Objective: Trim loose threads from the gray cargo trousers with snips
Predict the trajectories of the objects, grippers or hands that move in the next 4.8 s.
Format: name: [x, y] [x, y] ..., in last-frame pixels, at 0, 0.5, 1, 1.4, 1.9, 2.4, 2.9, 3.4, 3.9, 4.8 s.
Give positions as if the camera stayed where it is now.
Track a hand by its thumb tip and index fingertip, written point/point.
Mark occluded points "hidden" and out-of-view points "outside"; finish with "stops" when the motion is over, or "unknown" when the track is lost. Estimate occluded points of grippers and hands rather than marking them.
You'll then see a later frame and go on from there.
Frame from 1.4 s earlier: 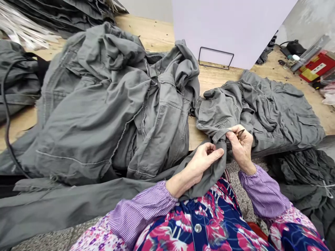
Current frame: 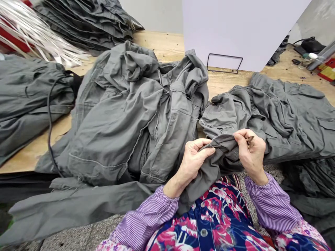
thread snips: [250, 141] [245, 145] [226, 144] [227, 146] [223, 147] [224, 148] [222, 151] [237, 145] [227, 146] [236, 149]
left hand: [216, 149]/[216, 145] [220, 153]/[220, 147] [219, 155]/[221, 146] [219, 154]/[218, 148] [220, 156]/[218, 152] [221, 156]/[219, 153] [223, 156]/[219, 151] [217, 146]/[216, 145] [216, 154]/[222, 152] [219, 151]/[219, 150]
right hand: [235, 134]/[231, 139] [232, 140]/[234, 139] [225, 148]/[224, 146] [225, 150]/[225, 148] [222, 150]/[222, 148] [225, 151]/[224, 151] [223, 155]/[224, 155] [234, 148]/[232, 140] [229, 150]/[228, 148] [229, 150]/[227, 144]

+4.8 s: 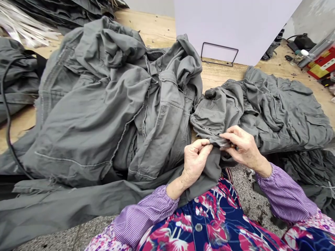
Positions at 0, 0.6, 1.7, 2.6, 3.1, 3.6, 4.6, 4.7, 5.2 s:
gray cargo trousers: [214, 127] [214, 125] [209, 137] [214, 130] [212, 132] [220, 125] [217, 131] [217, 132] [210, 130]
thread snips: [229, 144] [232, 122] [216, 120] [216, 150] [233, 143] [233, 149] [235, 151] [229, 152] [218, 144]
left hand: [212, 146]/[212, 146] [226, 161]/[228, 157] [205, 151]/[196, 146] [200, 149]/[200, 133] [197, 149]/[197, 135] [217, 145]/[217, 148] [216, 170]/[215, 166] [216, 173]/[215, 165] [198, 156]/[193, 158]
right hand: [223, 146]/[221, 139] [219, 124]/[223, 131] [206, 116]/[211, 121] [206, 148]/[209, 150] [219, 147]/[224, 151] [218, 148]/[223, 156] [220, 152]/[223, 143] [217, 154]/[219, 145] [209, 146]/[209, 143]

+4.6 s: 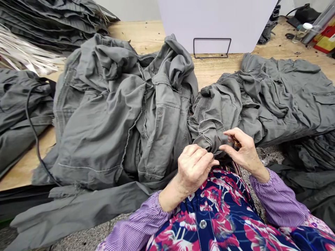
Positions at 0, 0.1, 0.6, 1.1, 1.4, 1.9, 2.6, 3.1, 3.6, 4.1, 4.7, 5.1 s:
gray cargo trousers: [214, 125] [214, 126] [207, 125] [210, 80] [209, 119] [210, 113] [215, 115] [219, 117] [221, 115] [222, 116] stops
thread snips: [234, 142] [228, 144] [216, 138] [275, 37] [217, 133] [216, 123] [238, 126] [243, 128] [248, 128] [230, 136] [232, 133] [239, 150]
left hand: [217, 163]/[215, 159] [218, 166]/[215, 159] [197, 152]/[192, 154] [183, 77]/[183, 84] [198, 123]/[202, 128] [204, 137]/[204, 144] [213, 143]/[207, 150] [211, 138]/[210, 145] [210, 131]/[215, 131] [213, 133]/[217, 132] [213, 134]/[217, 134] [209, 133]/[211, 134]
right hand: [219, 146]/[222, 136] [217, 148]/[218, 139] [208, 141]/[208, 138] [248, 21]/[239, 38] [218, 130]/[213, 133] [204, 123]/[206, 118] [221, 126]/[225, 129] [228, 128]/[229, 136] [238, 124]/[236, 131] [226, 139]/[225, 136] [223, 134]/[222, 129] [228, 151]/[232, 159]

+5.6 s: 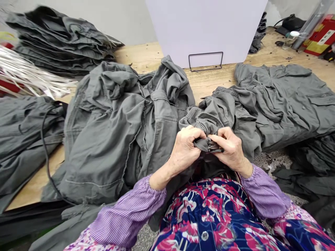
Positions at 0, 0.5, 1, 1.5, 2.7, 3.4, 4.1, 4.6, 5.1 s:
gray cargo trousers: [212, 124] [205, 148] [185, 144] [194, 151] [201, 151] [204, 148] stops
thread snips: [215, 145] [215, 123] [251, 116] [217, 118] hidden hidden [213, 129] [228, 174] [222, 148]
left hand: [205, 141]/[205, 144] [199, 164]/[195, 160] [168, 127]/[165, 127] [190, 153]/[191, 146] [200, 145]/[195, 140] [206, 152]/[205, 140] [203, 163]/[203, 157] [200, 155]/[202, 144] [202, 157]/[206, 144]
right hand: [211, 146]/[208, 137] [207, 126]/[211, 131] [240, 120]/[229, 115] [209, 125]/[195, 116] [208, 160]/[216, 149] [208, 159]/[210, 150] [198, 140]/[203, 138] [213, 158]/[205, 155] [212, 144]/[215, 151]

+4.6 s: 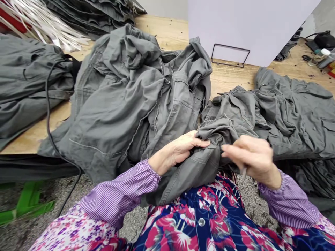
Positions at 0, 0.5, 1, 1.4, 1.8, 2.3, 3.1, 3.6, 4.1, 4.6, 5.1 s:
gray cargo trousers: [216, 138] [217, 139] [219, 138] [219, 138] [218, 142] [216, 134] [225, 129] [228, 128] [227, 128] stops
thread snips: [243, 171] [239, 145] [221, 153] [232, 146] [234, 132] [228, 156] [229, 149] [236, 147] [239, 144] [234, 151] [229, 149]
left hand: [214, 146]/[216, 136] [215, 149]/[218, 138] [215, 149]/[216, 136] [215, 150]/[217, 138] [214, 156]/[218, 146] [203, 137]/[199, 139] [217, 145]/[212, 149] [220, 147]/[216, 155] [220, 148]/[216, 155] [218, 145]/[213, 152] [220, 148]/[213, 155]
right hand: [228, 153]/[222, 148] [229, 139]/[230, 147] [220, 156]/[220, 153] [228, 150]/[227, 141] [222, 146]/[219, 132] [218, 149]/[219, 147] [223, 146]/[223, 149] [225, 147]/[221, 141] [229, 138]/[230, 145] [232, 152]/[230, 149] [227, 150]/[225, 150]

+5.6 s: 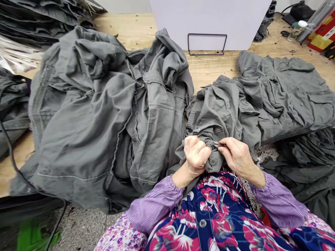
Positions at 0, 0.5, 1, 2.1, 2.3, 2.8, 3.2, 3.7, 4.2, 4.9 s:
gray cargo trousers: [214, 127] [213, 127] [214, 127] [214, 136] [214, 138] [219, 138] [219, 133] [218, 133] [217, 136] [213, 140]
thread snips: [218, 144] [218, 146] [224, 144] [247, 150] [265, 160] [241, 170] [244, 163] [258, 171] [237, 178] [225, 164]
left hand: [210, 149]/[207, 155] [211, 150]/[208, 157] [207, 151]/[207, 158] [197, 161]/[200, 148] [195, 159]/[196, 147] [209, 165]/[205, 153] [212, 167]/[209, 145] [212, 165]/[200, 153] [215, 169]/[208, 158] [199, 153]/[197, 149]
right hand: [220, 148]/[218, 148] [220, 148]/[221, 150] [215, 141]/[217, 148] [231, 154]/[238, 162] [249, 163]/[257, 173] [246, 172]/[250, 178] [227, 169]/[242, 179] [254, 180]/[252, 182] [231, 190]/[232, 176] [213, 167]/[215, 165]

